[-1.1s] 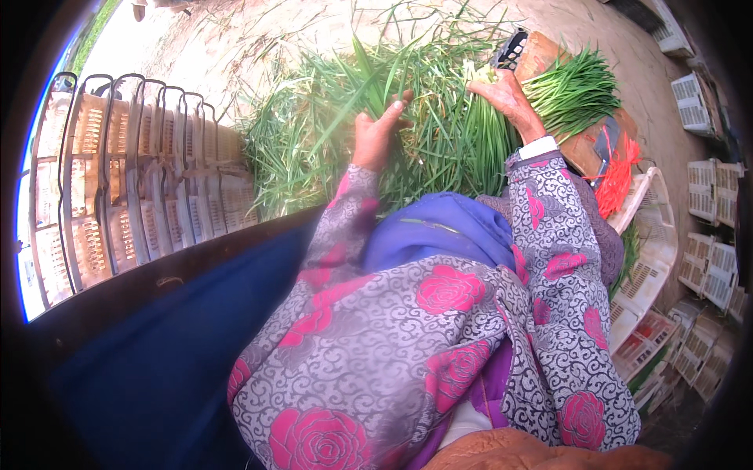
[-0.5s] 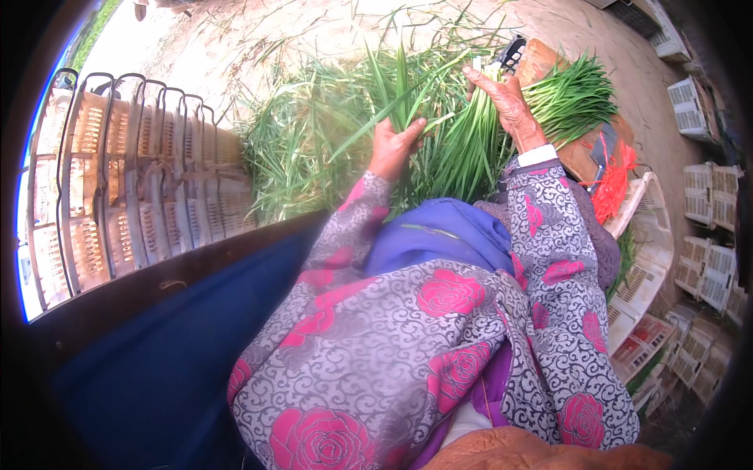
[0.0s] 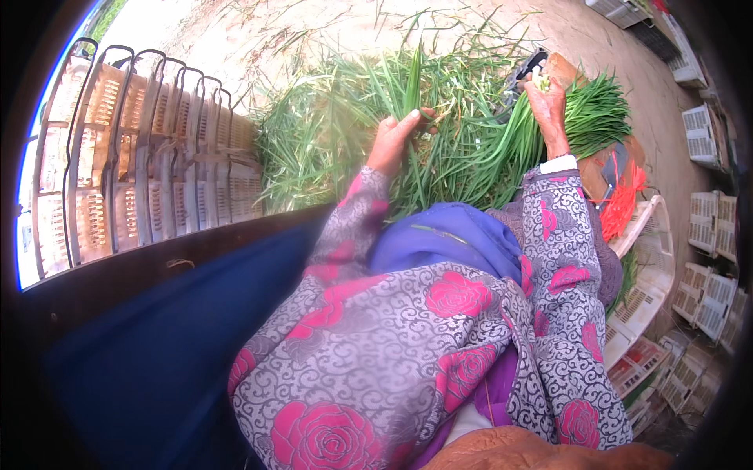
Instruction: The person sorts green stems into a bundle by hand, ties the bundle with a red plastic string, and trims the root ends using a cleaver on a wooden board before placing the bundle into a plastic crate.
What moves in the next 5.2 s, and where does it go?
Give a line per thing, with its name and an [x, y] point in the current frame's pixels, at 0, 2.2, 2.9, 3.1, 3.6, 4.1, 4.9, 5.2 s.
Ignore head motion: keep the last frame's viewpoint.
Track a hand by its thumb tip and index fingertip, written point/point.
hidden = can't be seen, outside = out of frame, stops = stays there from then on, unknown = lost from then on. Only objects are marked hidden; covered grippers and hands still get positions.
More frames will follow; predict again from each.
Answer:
bundle of green chive stems: [515, 139] [481, 60] [451, 113] [454, 116] [425, 91] [437, 103] [514, 95] [498, 108]
left hand: [415, 115]/[427, 115] [378, 128]/[359, 116] [428, 120]/[482, 129] [452, 129]/[477, 138] [440, 106]/[451, 97] [443, 116]/[456, 113] [474, 151]/[461, 98] [476, 168]/[488, 146]
right hand: [519, 81]/[522, 77] outside [436, 173]/[424, 163] [436, 195]/[423, 183] [442, 205]/[444, 197] [468, 131]/[468, 127] [472, 108]/[473, 93] [479, 116]/[475, 98]

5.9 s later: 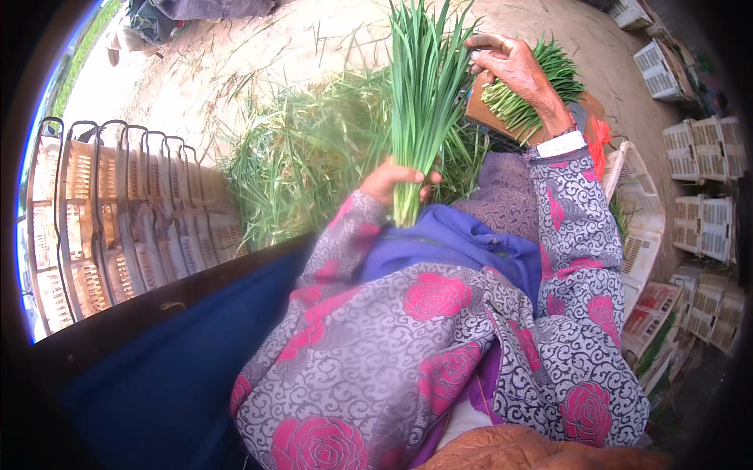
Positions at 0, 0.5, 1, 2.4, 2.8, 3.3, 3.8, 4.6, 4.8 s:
bundle of green chive stems: [419, 123] [407, 123] [404, 123] [458, 74] [546, 100] [541, 107] [542, 98] [559, 101] [557, 91]
left hand: [420, 178]/[434, 159] [415, 175]/[424, 161] [404, 171]/[418, 163] [460, 111]/[465, 101] [537, 124]/[542, 118] [545, 105]/[524, 75] [535, 126]/[513, 59] [531, 130]/[521, 72] [522, 121]/[519, 71]
right hand: [473, 56]/[466, 46] [468, 82]/[466, 75] [484, 67]/[479, 60] [507, 165]/[502, 140] [576, 66]/[567, 59] [560, 69]/[555, 67] [566, 76]/[563, 71] [529, 139]/[524, 131] [540, 104]/[541, 99]

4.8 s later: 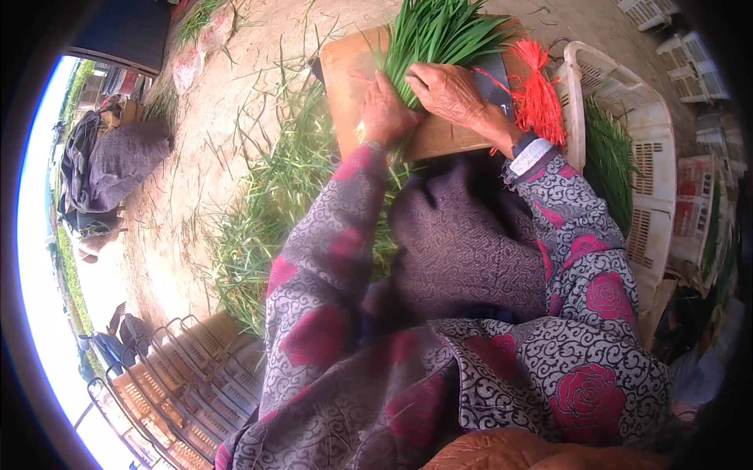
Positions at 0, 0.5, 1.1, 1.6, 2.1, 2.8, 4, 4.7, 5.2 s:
bundle of green chive stems: [424, 59] [429, 59] [415, 77] [426, 69] [430, 60] [424, 60] [427, 70] stops
red plastic string: hidden [449, 109] [434, 119] [413, 128] [415, 129] [419, 131] [400, 142] [398, 110] [398, 102]
left hand: [418, 112]/[378, 70] [417, 105]/[385, 80] [421, 108]/[380, 82] [415, 113]/[390, 80] [428, 116]/[395, 77] [415, 106]/[408, 90] [407, 111]/[392, 93] stops
right hand: [413, 92]/[412, 83] [402, 62]/[399, 56] [433, 122]/[442, 120] [412, 117]/[420, 124] [383, 68]/[379, 61] [366, 94]/[365, 87] [394, 104]/[380, 90] [409, 123]/[413, 120] [405, 110]/[410, 104]

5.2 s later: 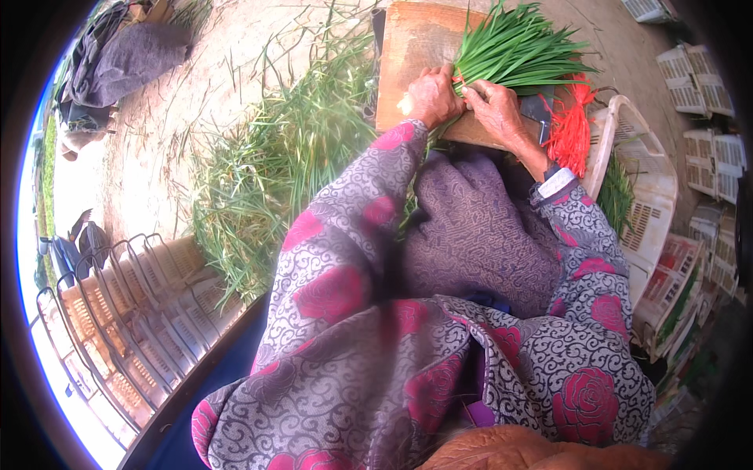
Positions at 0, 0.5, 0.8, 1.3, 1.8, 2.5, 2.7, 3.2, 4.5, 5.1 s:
bundle of green chive stems: [487, 66] [489, 63] [486, 61] [490, 72] [489, 63] [476, 68] [476, 68] [476, 68] [472, 41] [471, 33]
red plastic string: [459, 82] [469, 78] [469, 76] [474, 106] [467, 94] [468, 86] [468, 84] [466, 83] [444, 52] [447, 59]
left hand: [470, 94]/[450, 76] [469, 91]/[457, 74] [472, 100]/[445, 72] [469, 99]/[446, 77] [468, 114]/[435, 56] [438, 85]/[416, 37] [433, 74]/[421, 45] [380, 173]/[385, 167] [449, 83]/[423, 38] [448, 65]/[432, 36]
right hand: [464, 92]/[469, 88] [457, 78]/[458, 74] [469, 79]/[465, 80] [480, 126]/[482, 133] [488, 89]/[484, 92] [502, 77]/[493, 78] [495, 68]/[486, 70] [488, 63]/[480, 65] [450, 8]/[445, 8] [436, 14]/[432, 19]

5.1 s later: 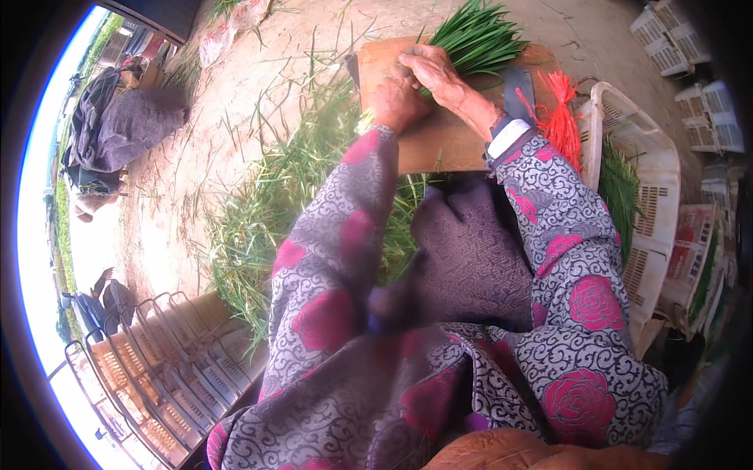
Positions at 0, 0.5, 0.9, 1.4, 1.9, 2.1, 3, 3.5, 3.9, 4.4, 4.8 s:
bundle of green chive stems: [445, 63] [445, 72] [452, 77] [471, 67] [468, 67] [468, 65] [464, 65] [459, 84] stops
red plastic string: [425, 97] [429, 104] [436, 127] [480, 87] [484, 95] [479, 92] [445, 106] [426, 114] stops
left hand: [430, 102]/[409, 75] [430, 105]/[408, 87] [435, 116]/[412, 76] [480, 101]/[478, 65] [480, 103]/[474, 80] [476, 100]/[472, 80] [478, 105]/[473, 84] [494, 133]/[489, 102] stops
right hand: [405, 56]/[403, 61] [435, 109]/[433, 115] [504, 81]/[500, 83] [512, 55]/[510, 55] [510, 54]/[511, 52] [510, 51]/[509, 50] [494, 61]/[500, 60] [524, 45]/[522, 43] [497, 42]/[495, 42] [486, 51]/[483, 45] [503, 40]/[508, 38]

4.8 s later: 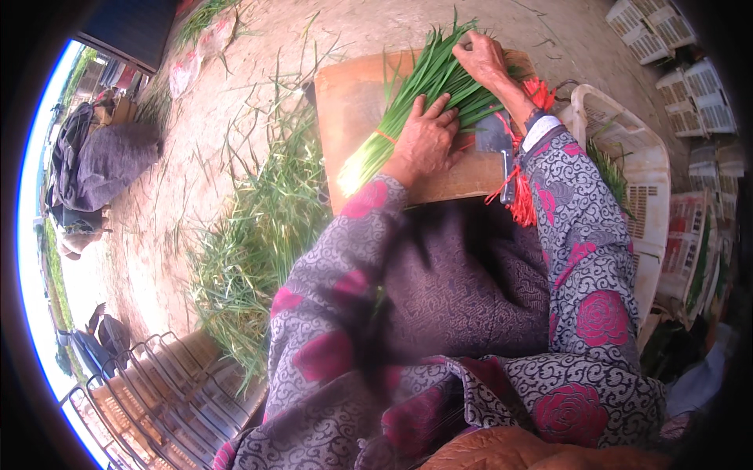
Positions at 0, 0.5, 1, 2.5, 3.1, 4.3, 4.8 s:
bundle of green chive stems: [419, 99] [425, 96] [417, 120] [323, 164] [319, 156] [336, 149] [333, 141]
red plastic string: [386, 136] [385, 135] [402, 144] [368, 179] [364, 172] [383, 164] [380, 153]
left hand: [460, 152]/[456, 121] [459, 151]/[458, 121] [390, 115]/[395, 120] [315, 150]/[306, 148] [316, 153]/[299, 156] [338, 138]/[330, 143] [345, 129]/[330, 151]
right hand: [467, 44]/[472, 41] [490, 59]/[488, 51] [437, 137]/[436, 151] [393, 218]/[381, 210] [460, 215]/[458, 207] [421, 193]/[424, 184] [423, 189]/[423, 180]

